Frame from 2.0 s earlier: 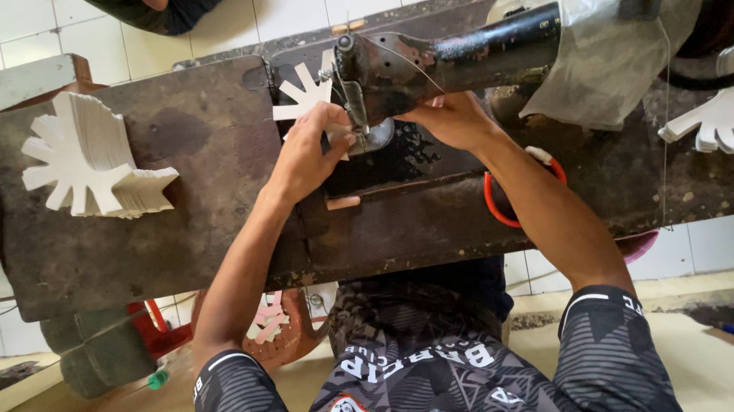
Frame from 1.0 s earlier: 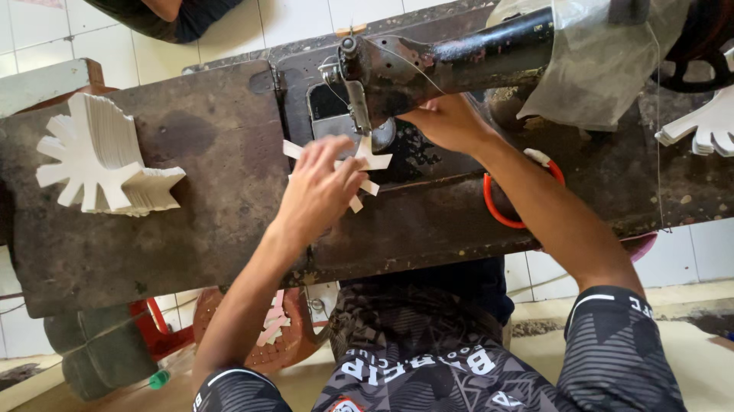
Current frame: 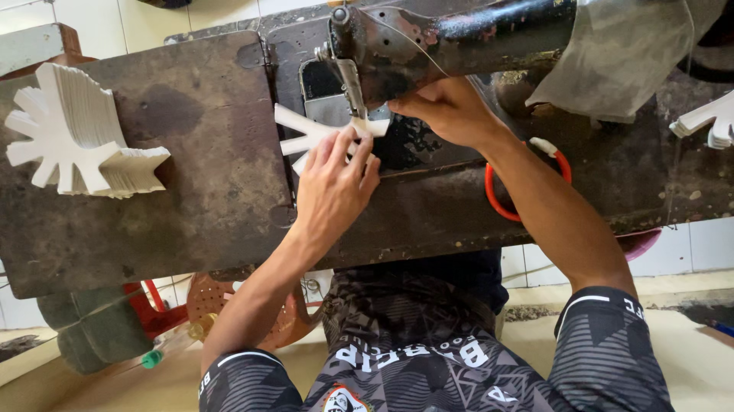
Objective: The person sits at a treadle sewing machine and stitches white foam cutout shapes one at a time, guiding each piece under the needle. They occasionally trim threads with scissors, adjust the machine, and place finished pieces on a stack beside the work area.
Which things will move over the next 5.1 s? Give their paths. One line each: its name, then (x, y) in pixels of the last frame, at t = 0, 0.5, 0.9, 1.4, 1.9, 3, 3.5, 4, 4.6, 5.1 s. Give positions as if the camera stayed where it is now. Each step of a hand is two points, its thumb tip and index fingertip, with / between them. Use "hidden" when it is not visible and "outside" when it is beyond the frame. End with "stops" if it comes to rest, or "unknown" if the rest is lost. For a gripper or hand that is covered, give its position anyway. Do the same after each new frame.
white spoked foam cutout: (330, 138) (322, 107) (323, 80) (320, 69) (344, 150) (372, 144) (371, 132) (349, 132) (338, 102) (338, 99)
left hand: (375, 162)/(367, 135) (349, 158)/(355, 126) (363, 126)/(344, 100) (353, 122)/(354, 92) (367, 164)/(348, 136) (402, 177)/(394, 148) (412, 175)/(389, 137) (385, 164)/(368, 146) (334, 143)/(335, 105) (371, 131)/(343, 105)
right hand: (396, 108)/(420, 122) (392, 107)/(409, 119) (390, 105)/(389, 105) (389, 106)/(381, 94) (387, 103)/(405, 110) (391, 103)/(428, 119) (387, 102)/(414, 116) (390, 104)/(393, 101) (389, 104)/(390, 104) (387, 105)/(379, 89)

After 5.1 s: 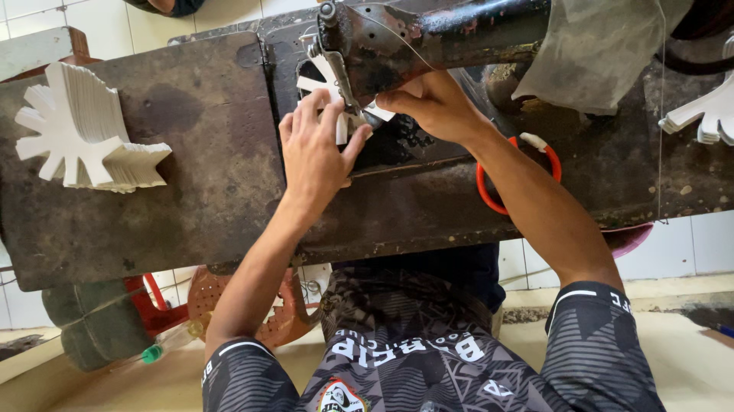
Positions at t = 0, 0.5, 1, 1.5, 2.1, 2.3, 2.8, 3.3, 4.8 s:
white spoked foam cutout: (335, 98) (332, 97) (318, 74) (354, 144) (359, 141) (359, 137) (355, 124) (338, 114) (326, 127)
left hand: (367, 130)/(340, 104) (357, 127)/(347, 92) (354, 121)/(342, 96) (391, 179)/(356, 138) (383, 176)/(394, 149) (389, 175)/(394, 145) (400, 166)/(383, 139) (332, 146)/(326, 107) (375, 167)/(340, 129)
right hand: (382, 103)/(375, 88) (379, 103)/(372, 87) (379, 103)/(371, 90) (387, 101)/(392, 89) (383, 101)/(394, 101) (384, 102)/(379, 89) (386, 102)/(380, 86) (381, 101)/(410, 118) (384, 99)/(420, 113)

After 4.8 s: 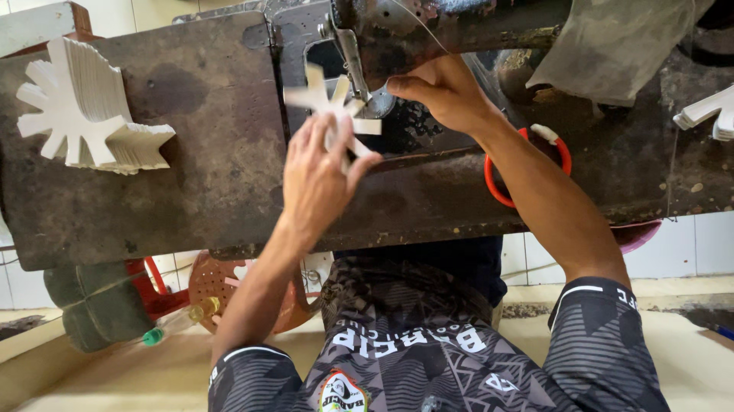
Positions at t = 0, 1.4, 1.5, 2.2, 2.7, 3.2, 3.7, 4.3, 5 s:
white spoked foam cutout: (333, 114) (351, 108) (349, 100) (343, 95) (342, 86) (353, 79) stops
left hand: (380, 156)/(346, 117) (400, 152)/(377, 131) (381, 147)/(366, 136) (367, 119)/(342, 84) (357, 111)/(335, 77) (381, 151)/(406, 141) (381, 159)/(407, 148) (416, 181)/(437, 160) (397, 246)/(409, 248)
right hand: (392, 88)/(428, 102) (392, 90)/(384, 74) (387, 88)/(393, 87) (389, 85)/(383, 85) (409, 128)/(405, 101) (387, 178)/(399, 151) (382, 180)/(395, 157) (414, 183)/(425, 176) (408, 218)/(413, 202)

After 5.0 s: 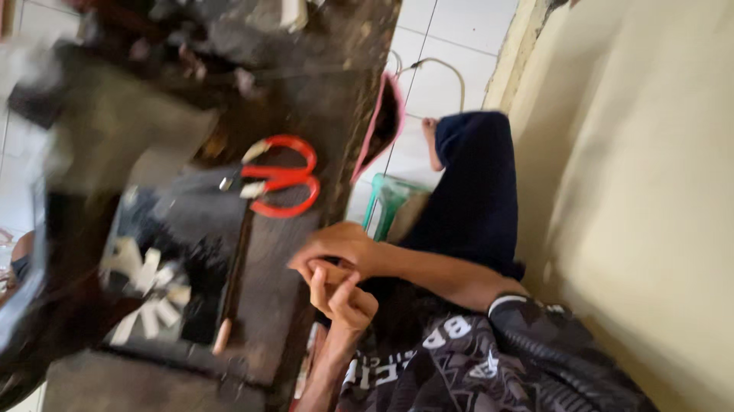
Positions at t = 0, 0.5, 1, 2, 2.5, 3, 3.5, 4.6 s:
thin black power cable: hidden (384, 99) (384, 99) (374, 83) (379, 58) (381, 59) (381, 59) hidden
left hand: (342, 284)/(346, 275) (430, 102)/(416, 84) (368, 112)/(357, 105) (348, 99)/(342, 105) (352, 103)/(339, 88) (374, 119)/(373, 103) (379, 124)/(366, 112) (401, 246)/(393, 226)
right hand: (311, 272)/(300, 261) (431, 50)/(426, 39) (400, 32)/(405, 35) (384, 46)/(375, 30) (384, 60)/(381, 27) (378, 67)/(364, 56) (387, 64)/(375, 44) (365, 191)/(361, 177)

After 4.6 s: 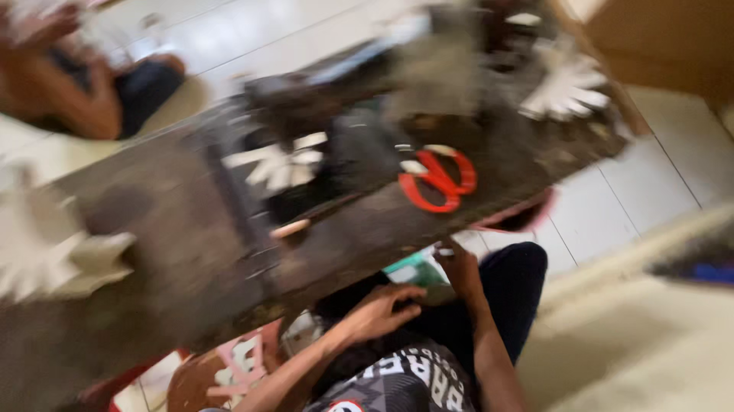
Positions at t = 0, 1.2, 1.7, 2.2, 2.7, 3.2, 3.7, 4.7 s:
white spoked foam cutout: (281, 160) (292, 170) (288, 176) (284, 165) (285, 161) (288, 163) (285, 166) (267, 188)
left hand: (423, 310)/(429, 291) (306, 178)/(289, 158) (309, 189)/(291, 163) (288, 165)/(278, 150) (263, 131)/(256, 118) (291, 162)/(278, 145) (302, 186)/(289, 154) (320, 215)/(283, 188)
right hand: (426, 250)/(431, 239) (345, 179)/(335, 161) (351, 155)/(343, 155) (329, 144)/(322, 131) (336, 148)/(333, 129) (339, 147)/(350, 150) (336, 158)/(344, 160) (335, 165)/(324, 155)

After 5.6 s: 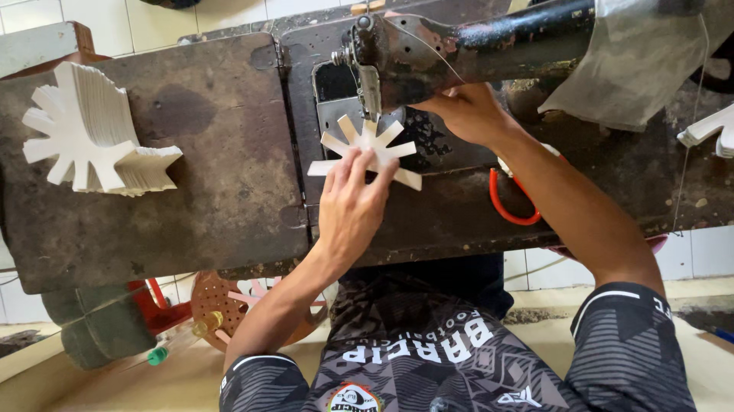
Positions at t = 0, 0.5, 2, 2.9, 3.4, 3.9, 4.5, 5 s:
white spoked foam cutout: (367, 154) (375, 155) (374, 154) (337, 102) (316, 144) (322, 179) (331, 184) (327, 188)
black sewing machine handwheel: (713, 48) (713, 48) (713, 48) (713, 48) (719, 37) (722, 31) stops
left hand: (382, 182)/(390, 157) (410, 187)/(407, 159) (363, 171)/(337, 144) (335, 91)/(290, 63) (321, 132)/(302, 114) (328, 172)/(311, 148) (329, 171)/(316, 156) (329, 188)/(323, 167)
right hand: (410, 102)/(401, 84) (409, 109)/(402, 99) (415, 96)/(418, 99) (679, 54)/(690, 52) unknown

